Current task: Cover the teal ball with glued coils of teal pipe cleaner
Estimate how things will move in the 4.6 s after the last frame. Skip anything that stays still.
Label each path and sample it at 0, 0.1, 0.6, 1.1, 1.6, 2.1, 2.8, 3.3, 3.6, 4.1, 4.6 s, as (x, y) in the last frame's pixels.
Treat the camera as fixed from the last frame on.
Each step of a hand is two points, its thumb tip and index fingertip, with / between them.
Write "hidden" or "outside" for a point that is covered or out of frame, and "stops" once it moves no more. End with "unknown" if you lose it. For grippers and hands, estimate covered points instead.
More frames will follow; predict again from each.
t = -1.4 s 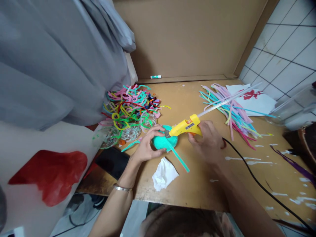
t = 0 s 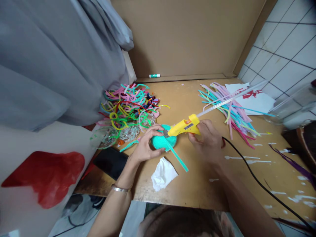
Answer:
yellow hot glue gun: (186, 126) (186, 126) (187, 125) (186, 126) (187, 125) (186, 126) (188, 124) (198, 118) (201, 123) (193, 126) (201, 128)
teal pipe cleaner: (178, 158) (178, 159) (178, 159) (178, 159) (178, 158) (178, 158) (179, 154) (179, 151) (179, 150) (182, 149) (187, 144)
right hand: (193, 131)/(192, 129) (192, 132)/(191, 130) (194, 131)/(193, 128) (192, 132)/(191, 130) (193, 130)/(193, 129) (193, 132)/(191, 129) (192, 130)/(194, 131) (197, 126)/(202, 128) (199, 126)/(204, 127) (186, 131)/(189, 124) (174, 145)/(171, 145)

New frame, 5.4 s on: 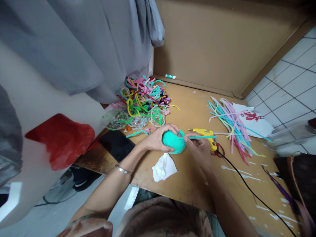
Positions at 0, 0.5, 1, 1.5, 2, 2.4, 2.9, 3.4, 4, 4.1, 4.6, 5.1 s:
teal pipe cleaner: (200, 138) (199, 138) (199, 138) (199, 138) (198, 138) (197, 138) (198, 138) (196, 140) stops
right hand: (185, 138)/(185, 139) (184, 138)/(184, 140) (184, 139)/(183, 141) (184, 140)/(182, 141) (183, 140)/(182, 142) (184, 141)/(182, 142) (184, 140)/(183, 142) (182, 142)/(180, 143) stops

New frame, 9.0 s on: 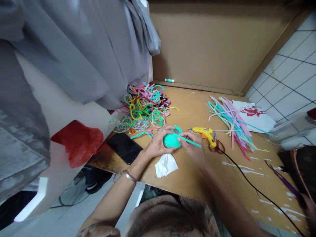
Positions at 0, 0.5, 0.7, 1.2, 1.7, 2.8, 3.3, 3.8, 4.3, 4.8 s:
yellow hot glue gun: (205, 132) (205, 132) (205, 132) (205, 132) (204, 131) (193, 125) stops
teal pipe cleaner: (189, 141) (185, 131) (180, 127) (175, 129) (170, 123) (169, 128) stops
left hand: (176, 148)/(174, 134) (177, 149)/(175, 136) (176, 149)/(175, 136) (174, 147)/(170, 133) (173, 145)/(168, 129) (171, 147)/(170, 131) stops
right hand: (179, 138)/(179, 139) (178, 135)/(179, 139) (177, 134)/(178, 138) (184, 135)/(180, 134) (202, 135)/(210, 135) (195, 132)/(197, 132) (196, 132)/(196, 131) stops

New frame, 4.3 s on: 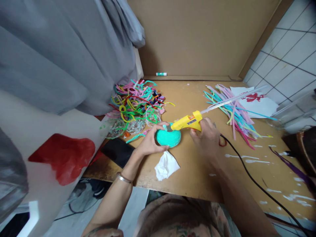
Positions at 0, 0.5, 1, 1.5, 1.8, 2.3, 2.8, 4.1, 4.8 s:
yellow hot glue gun: (190, 122) (190, 121) (189, 122) (190, 121) (190, 121) (191, 121) (198, 122) (197, 127) (197, 127)
teal pipe cleaner: (165, 128) (164, 127) (165, 127) (165, 127) (165, 127) (165, 127) (167, 129) (190, 127) (188, 128)
right hand: (194, 127)/(195, 127) (196, 128)/(195, 127) (194, 128)/(194, 128) (196, 128)/(195, 128) (197, 129)/(196, 129) (193, 128)/(197, 129) (198, 127)/(202, 125) (179, 132)/(179, 133) (179, 135)/(178, 135)

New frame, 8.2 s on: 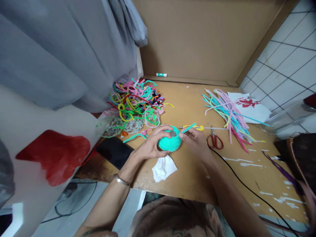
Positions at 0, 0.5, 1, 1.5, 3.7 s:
teal pipe cleaner: (189, 128) (187, 128) (186, 127) (186, 128) (191, 136)

